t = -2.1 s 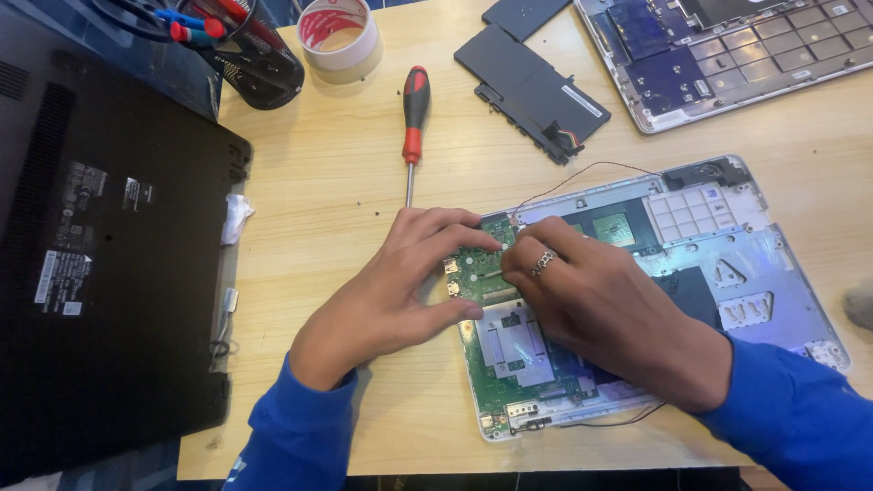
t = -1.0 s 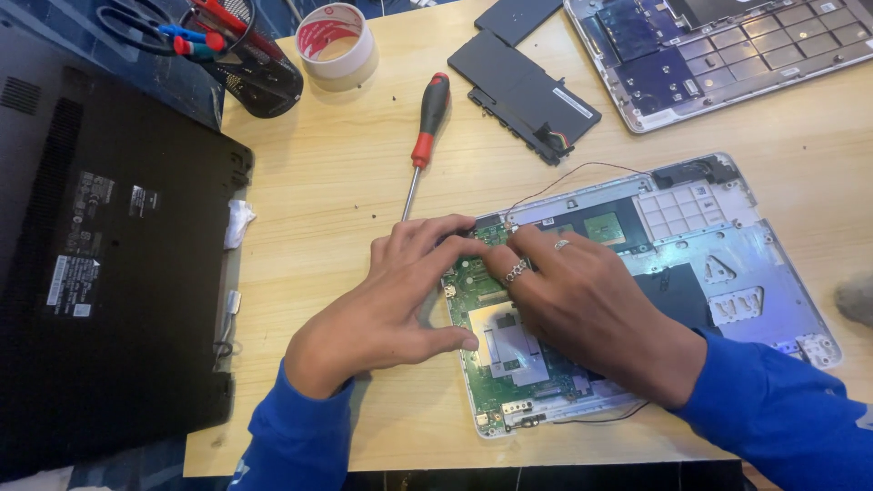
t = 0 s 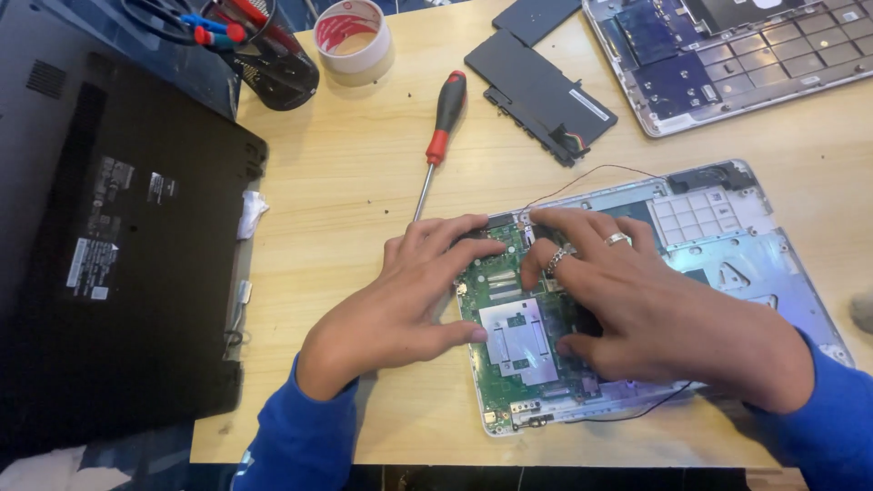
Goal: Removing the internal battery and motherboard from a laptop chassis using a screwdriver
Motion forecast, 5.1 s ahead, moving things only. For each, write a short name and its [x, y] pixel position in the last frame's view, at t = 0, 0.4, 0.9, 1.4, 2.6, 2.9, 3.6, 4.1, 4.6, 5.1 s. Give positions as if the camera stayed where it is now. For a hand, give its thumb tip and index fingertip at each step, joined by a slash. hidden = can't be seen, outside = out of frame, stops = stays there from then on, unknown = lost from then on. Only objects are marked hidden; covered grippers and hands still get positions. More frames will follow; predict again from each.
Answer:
laptop chassis with green motherboard: [647, 300] [647, 300] [637, 296] [623, 301] stops
left hand: [487, 337]/[505, 252] [481, 329]/[493, 258] [463, 375]/[478, 286] [427, 289]/[456, 239] [446, 246]/[433, 232] [429, 241]/[429, 234] [439, 252]/[441, 244] [444, 253]/[446, 248] [461, 270]/[459, 243] [481, 258]/[465, 245]
right hand: [569, 350]/[537, 293] [498, 414]/[488, 314] [488, 386]/[486, 317] [482, 392]/[477, 311] [525, 316]/[545, 284] [529, 315]/[531, 289] [514, 313]/[509, 275] [506, 285]/[502, 255] [507, 271]/[509, 270] [516, 286]/[504, 284]

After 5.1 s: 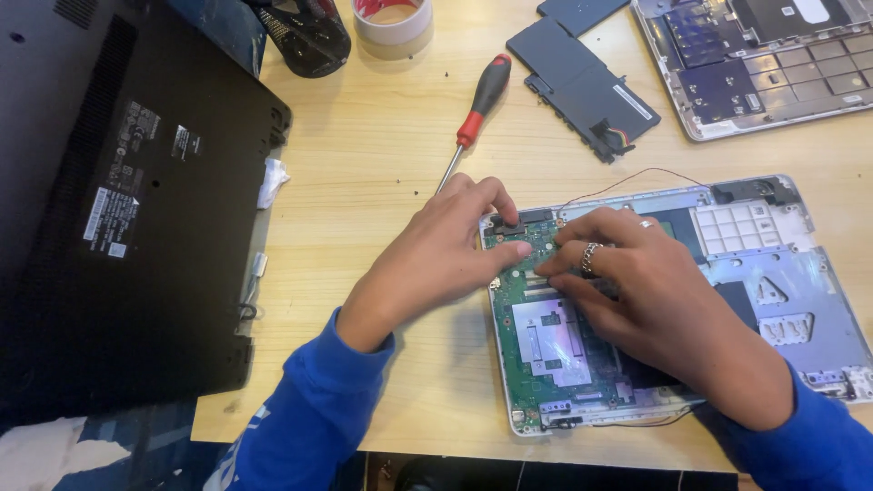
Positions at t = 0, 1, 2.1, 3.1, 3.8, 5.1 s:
left hand: [527, 246]/[508, 232] [533, 280]/[514, 229] [544, 273]/[517, 229] [543, 272]/[519, 227] [540, 281]/[517, 230] [537, 270]/[518, 232]
right hand: [559, 278]/[544, 276] [568, 285]/[536, 272] [575, 290]/[545, 265] [577, 289]/[543, 267] [577, 291]/[551, 278] [562, 313]/[552, 280]

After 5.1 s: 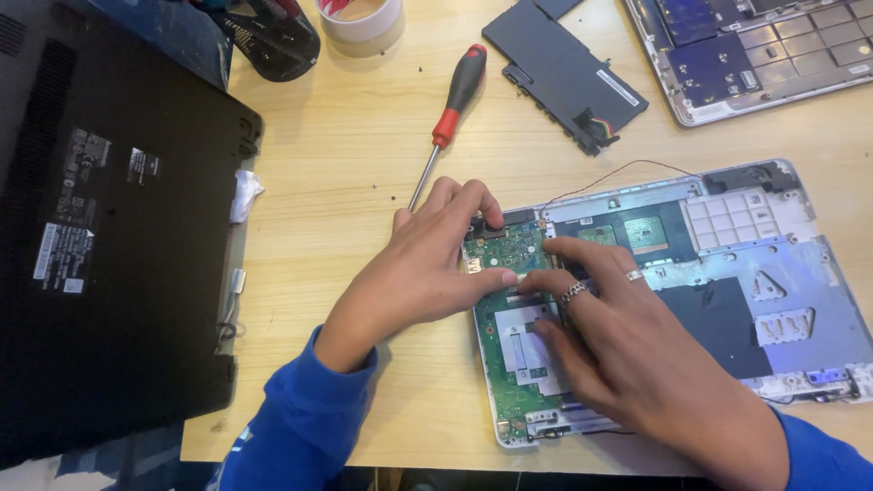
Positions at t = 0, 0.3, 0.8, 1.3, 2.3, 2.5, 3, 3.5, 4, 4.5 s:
red and black screwdriver: [447, 124] [447, 124] [447, 124] [447, 124] [447, 124] [447, 124] [447, 124] [454, 126] [709, 189] [868, 102]
left hand: [514, 278]/[493, 237] [513, 281]/[493, 239] [531, 337]/[520, 286] [516, 319]/[526, 299] [529, 321]/[533, 281] [526, 315]/[532, 276] [420, 188]/[422, 194] [452, 147]/[454, 111] [671, 238]/[705, 231] [396, 200]/[399, 189]
right hand: [538, 324]/[529, 288] [543, 312]/[535, 299] [544, 311]/[546, 277] [542, 311]/[541, 278] [551, 312]/[537, 272] [547, 315]/[546, 270] outside outside [720, 193]/[682, 177] outside

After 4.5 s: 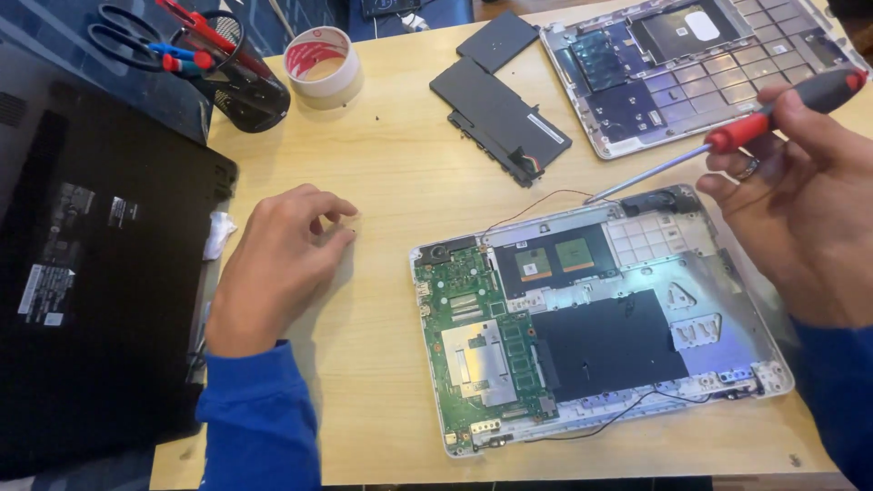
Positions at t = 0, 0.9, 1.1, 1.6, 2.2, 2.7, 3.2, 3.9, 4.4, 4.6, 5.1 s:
red and black screwdriver: [737, 134] [660, 185] [649, 220] [649, 214] [635, 220] [637, 212] [633, 216] [641, 212] [624, 175] [591, 158] [562, 164]
tiny black screw: [353, 229] [472, 225] [461, 220] [468, 223] [467, 220] [464, 221] [461, 221] [475, 226] [507, 243] [487, 246] [469, 242]
left hand: [352, 230]/[357, 220] [467, 221]/[469, 239] [453, 209]/[464, 232] [461, 214]/[471, 245] [460, 215]/[463, 238] [449, 207]/[465, 230] [452, 212]/[465, 236] [445, 214]/[454, 210] [471, 265]/[478, 234] [471, 263]/[478, 234] [464, 260]/[485, 233]
right hand: [781, 100]/[763, 97] [694, 183]/[713, 141] [693, 223]/[719, 189] [694, 219]/[723, 182] [668, 227]/[707, 195] [674, 220]/[710, 186] [670, 223]/[708, 188] [685, 214]/[717, 181] [662, 120]/[681, 103] [603, 104]/[639, 86] [566, 122]/[602, 100]

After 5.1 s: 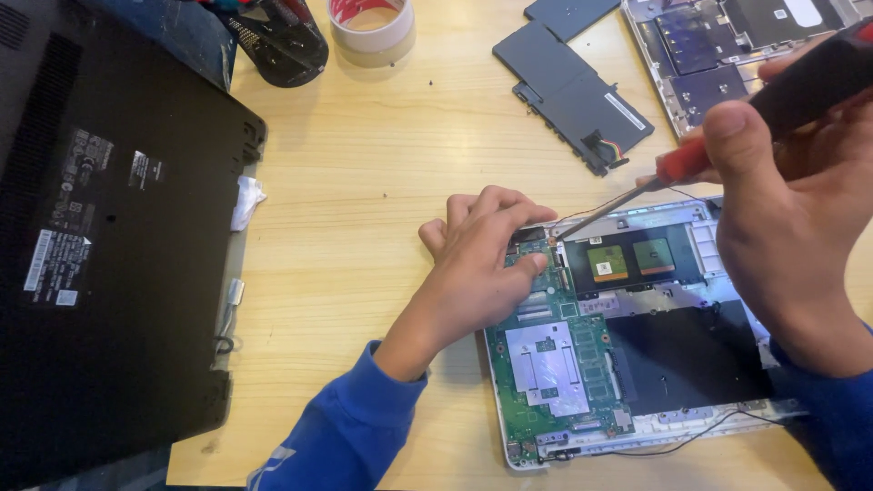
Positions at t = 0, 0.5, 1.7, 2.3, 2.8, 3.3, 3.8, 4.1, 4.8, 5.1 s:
red and black screwdriver: [693, 158] [686, 161] [646, 131] [594, 150] [603, 148] [716, 69] [760, 58] [728, 101] [680, 121] [679, 142]
tiny black screw: [382, 195] [382, 195] [382, 195] [382, 195] [382, 195] [382, 195] [408, 166] [457, 170] [478, 182] [475, 180]
left hand: [538, 256]/[559, 226] [526, 256]/[561, 226] [592, 242]/[594, 198] [558, 229]/[568, 223] [564, 232]/[565, 233] [377, 193]/[377, 179] [421, 166]/[420, 181] [468, 168]/[466, 194] [480, 169]/[485, 199] [478, 166]/[477, 198]
right hand: [714, 108]/[761, 85] [710, 108]/[754, 87] [586, 203]/[606, 167] [541, 211]/[595, 199] [561, 218]/[583, 191] [611, 91]/[684, 118] [644, 49]/[731, 46] [632, 55]/[732, 83] [661, 60]/[722, 88] [630, 98]/[718, 96]

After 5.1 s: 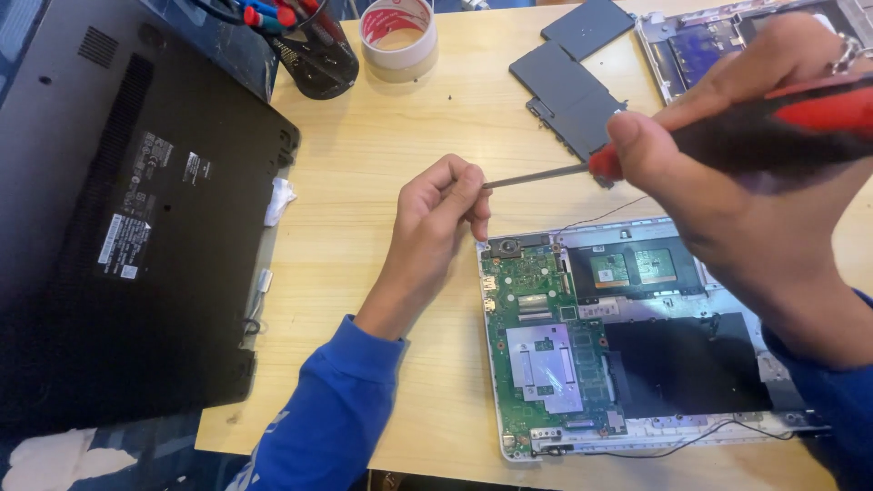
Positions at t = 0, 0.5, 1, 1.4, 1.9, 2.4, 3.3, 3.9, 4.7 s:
red and black screwdriver: [655, 153] [688, 146] [624, 252] [597, 254] [729, 290] [712, 295] [695, 309] [658, 367] [660, 346]
laptop chassis with green motherboard: [662, 338] [662, 338] [650, 310] [646, 307] [646, 310] [637, 303] stops
tiny black screw: [483, 185] [514, 231] [491, 370] [492, 357] [580, 383] [576, 374] [565, 374] hidden hidden
left hand: [481, 171]/[479, 201] [508, 224]/[502, 200] [504, 225]/[497, 202] [500, 259]/[502, 201] [521, 264]/[519, 213] [573, 369]/[578, 254] [571, 369]/[572, 275] [595, 400]/[594, 375] [589, 392]/[597, 386]
right hand: [612, 113]/[688, 112] [680, 83]/[713, 95] [535, 260]/[591, 277] [520, 263]/[573, 281] [695, 267]/[747, 267] [666, 277]/[720, 283] [653, 291]/[701, 293] [581, 334]/[667, 400] [641, 439]/[575, 349]

